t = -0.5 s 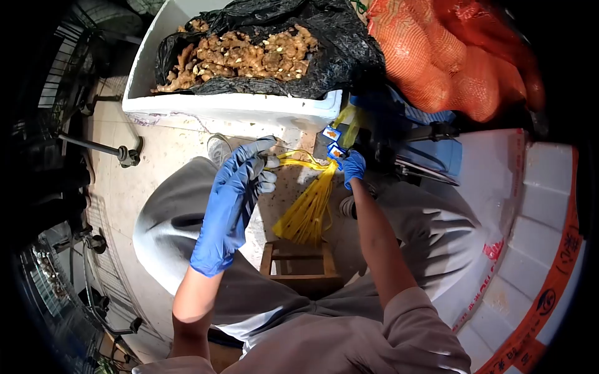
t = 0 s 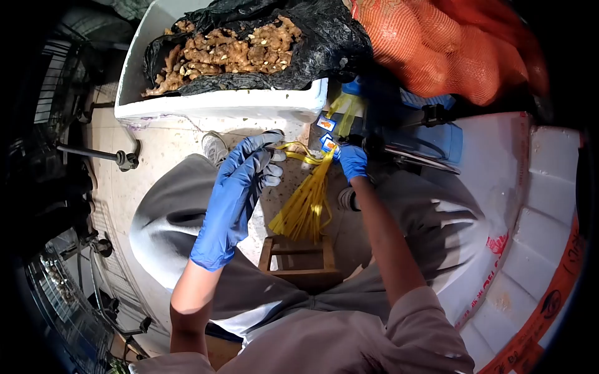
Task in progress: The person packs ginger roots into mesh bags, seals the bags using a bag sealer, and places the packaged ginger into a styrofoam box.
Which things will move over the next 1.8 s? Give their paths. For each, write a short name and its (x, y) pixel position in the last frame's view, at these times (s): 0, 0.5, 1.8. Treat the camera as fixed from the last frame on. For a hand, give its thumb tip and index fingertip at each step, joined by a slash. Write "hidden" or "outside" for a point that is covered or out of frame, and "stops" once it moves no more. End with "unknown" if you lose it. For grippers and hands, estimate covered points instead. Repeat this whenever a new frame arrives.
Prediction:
yellow mesh bag with blue label: (299, 148) (264, 191) (268, 137)
left hand: (263, 156)/(274, 143) (256, 159)/(274, 163) (265, 152)/(258, 153)
right hand: (340, 145)/(343, 147) (284, 241)/(263, 229) (290, 136)/(284, 121)

